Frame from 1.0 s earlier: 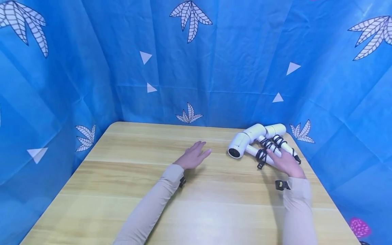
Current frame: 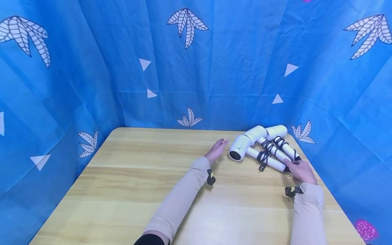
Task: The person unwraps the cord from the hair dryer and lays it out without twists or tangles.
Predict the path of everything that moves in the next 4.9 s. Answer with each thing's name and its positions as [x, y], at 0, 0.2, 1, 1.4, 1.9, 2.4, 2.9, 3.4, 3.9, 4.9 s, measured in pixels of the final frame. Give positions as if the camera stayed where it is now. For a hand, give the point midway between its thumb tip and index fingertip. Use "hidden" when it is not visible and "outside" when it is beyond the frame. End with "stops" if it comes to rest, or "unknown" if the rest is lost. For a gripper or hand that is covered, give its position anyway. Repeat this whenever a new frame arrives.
white hair dryer with black cord: [252, 152] [252, 152] [252, 154] [253, 153] [252, 152] [249, 149] [248, 148] [245, 148] [238, 146] [222, 144]
left hand: [223, 139] [226, 141] [233, 143] [233, 143] [232, 143] [228, 144] [228, 144] [224, 145] [218, 144] [200, 144]
right hand: [289, 161] [289, 162] [287, 163] [287, 165] [283, 164] [283, 157] [285, 149] [271, 147] [263, 144] [248, 142]

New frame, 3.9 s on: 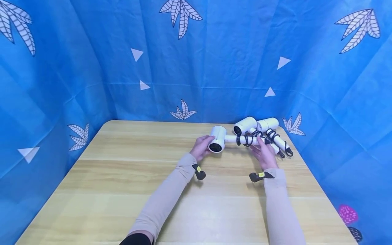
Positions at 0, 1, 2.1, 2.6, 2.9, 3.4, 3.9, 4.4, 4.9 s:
white hair dryer with black cord: [231, 139] [215, 137] [191, 134] [186, 136] [186, 138] [186, 141] [189, 143] stops
left hand: [212, 137] [194, 137] [169, 132] [168, 134] [167, 136] [167, 138] [170, 139] stops
right hand: [255, 137] [241, 135] [218, 133] [214, 132] [216, 132] [218, 132] [217, 138] [219, 137] [220, 135]

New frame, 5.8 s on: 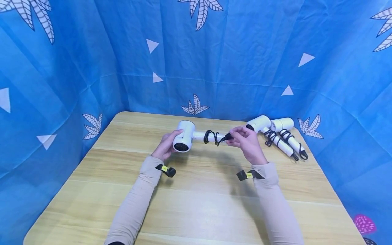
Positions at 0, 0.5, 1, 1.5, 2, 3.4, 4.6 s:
white hair dryer with black cord: [198, 136] [194, 132] [193, 129] [193, 129] [194, 130] [197, 135] [195, 133]
left hand: [180, 132] [175, 130] [173, 127] [173, 127] [174, 128] stops
right hand: [228, 132] [222, 138] [219, 146] [220, 147] [228, 144] [243, 134] [240, 137]

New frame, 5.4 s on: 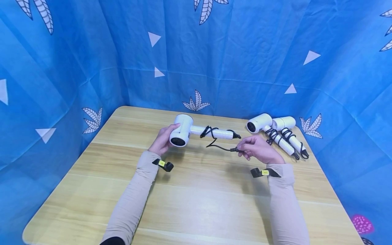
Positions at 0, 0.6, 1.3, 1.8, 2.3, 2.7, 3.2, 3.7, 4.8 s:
right hand: [236, 149] [236, 151] [238, 150] [240, 148] [243, 144] [245, 141] [248, 137] [250, 133] [251, 129]

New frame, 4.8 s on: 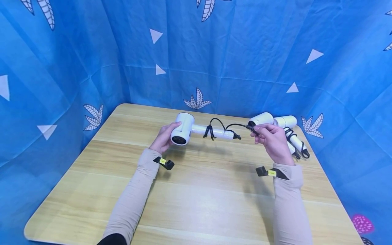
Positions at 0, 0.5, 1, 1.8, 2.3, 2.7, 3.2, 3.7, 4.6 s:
right hand: [253, 127] [252, 133] [248, 141] [247, 145] [249, 143] [253, 141] [258, 138] [263, 133] [275, 119]

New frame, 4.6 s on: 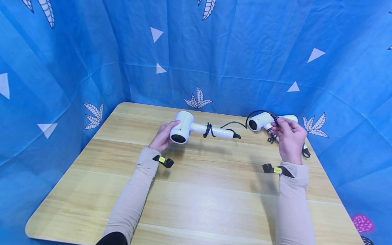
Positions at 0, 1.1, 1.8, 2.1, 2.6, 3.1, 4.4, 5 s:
right hand: [276, 118] [294, 118] [290, 125] [286, 127] [281, 127] [280, 125] [299, 112] [315, 114]

